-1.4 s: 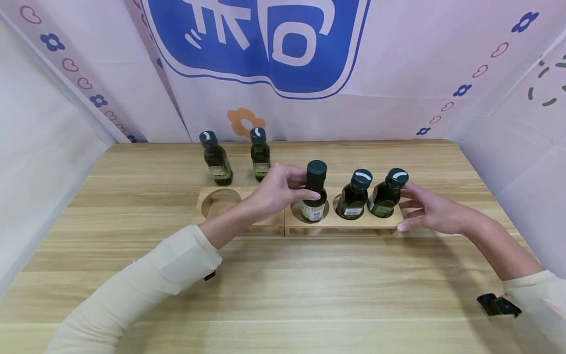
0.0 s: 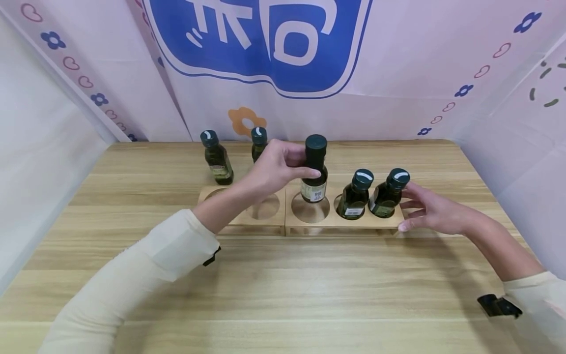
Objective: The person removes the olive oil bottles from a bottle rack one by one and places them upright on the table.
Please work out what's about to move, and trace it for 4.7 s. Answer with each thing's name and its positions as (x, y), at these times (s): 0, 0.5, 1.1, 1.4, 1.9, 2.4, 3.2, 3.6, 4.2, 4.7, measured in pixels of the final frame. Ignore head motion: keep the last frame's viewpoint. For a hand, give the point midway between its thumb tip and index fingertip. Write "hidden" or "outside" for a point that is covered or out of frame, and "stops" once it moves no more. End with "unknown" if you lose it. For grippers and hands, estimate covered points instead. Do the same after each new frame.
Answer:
round dark green bottle with white label: (314, 172) (311, 164) (309, 159) (308, 157) (310, 154) (309, 154) (308, 156) (308, 157) stops
left hand: (313, 166) (310, 158) (308, 152) (308, 149) (310, 145) (309, 145) (308, 148) (307, 150) stops

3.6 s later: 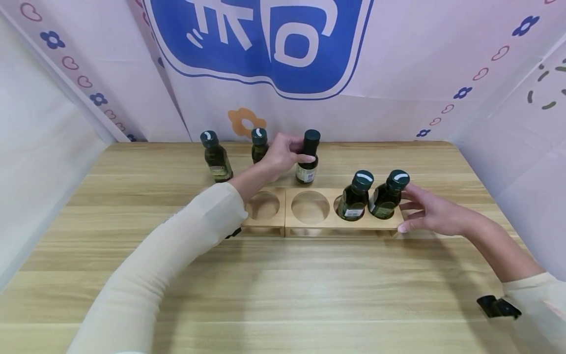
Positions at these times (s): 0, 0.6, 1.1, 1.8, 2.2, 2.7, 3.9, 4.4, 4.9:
left hand: (307, 151) (306, 154) (303, 153) (303, 153) (302, 151) (301, 151) (297, 174) (322, 180) (344, 189)

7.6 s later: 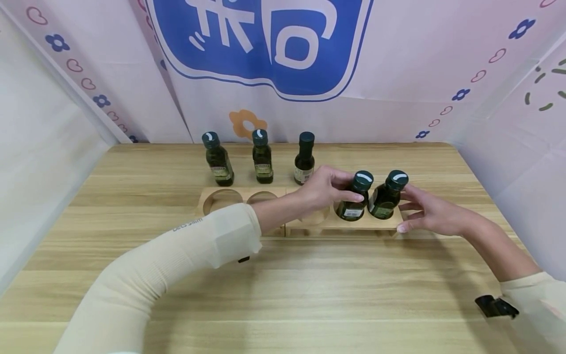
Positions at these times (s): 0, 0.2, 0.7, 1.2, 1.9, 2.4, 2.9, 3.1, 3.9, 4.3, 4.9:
square green olive oil bottle with white-marked cap: (356, 197) (355, 197) (355, 197) (356, 196) (356, 195) (357, 193) (357, 192) (357, 191) (358, 183) (358, 176) (355, 166)
left hand: (355, 190) (355, 190) (355, 192) (356, 191) (358, 189) (358, 185) (357, 181) (357, 180) (360, 168) (362, 161) (357, 152)

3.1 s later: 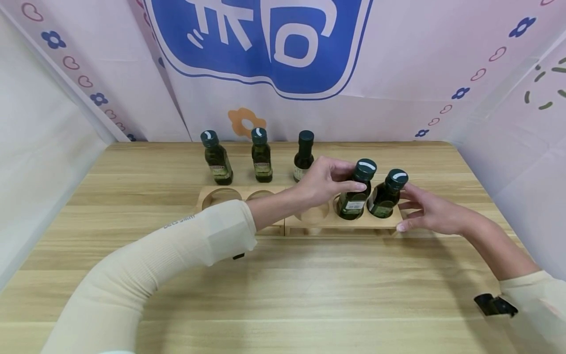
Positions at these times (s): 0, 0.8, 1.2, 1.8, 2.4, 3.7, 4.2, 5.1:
square green olive oil bottle with white-marked cap: (356, 190) (358, 182) (357, 175) (355, 165) (352, 156) (351, 157) (351, 158) (347, 163)
left hand: (357, 180) (360, 167) (361, 160) (357, 151) (353, 143) (353, 145) (353, 146) (349, 150)

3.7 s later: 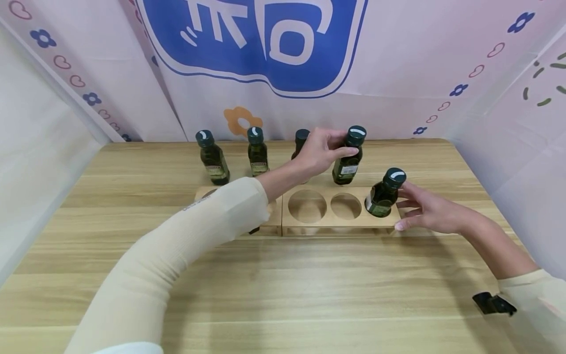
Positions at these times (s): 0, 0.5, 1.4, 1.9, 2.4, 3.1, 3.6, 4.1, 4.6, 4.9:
left hand: (351, 144) (350, 144) (347, 149) (348, 147) (349, 146) (347, 143) (344, 140) (341, 140) (331, 152) (325, 164)

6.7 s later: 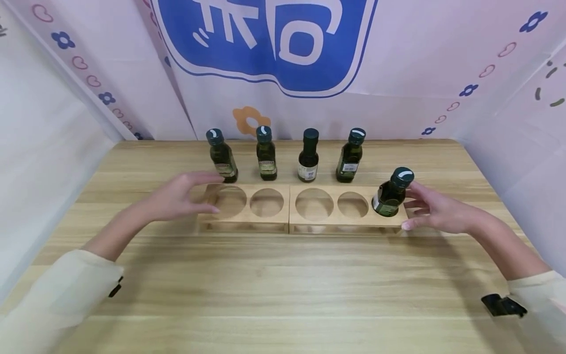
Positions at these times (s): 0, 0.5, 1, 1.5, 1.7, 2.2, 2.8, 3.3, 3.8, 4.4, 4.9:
left hand: (215, 195) (204, 201) stops
right hand: (388, 205) (388, 204) (389, 205) (388, 205) (389, 205) (387, 194) (382, 190) stops

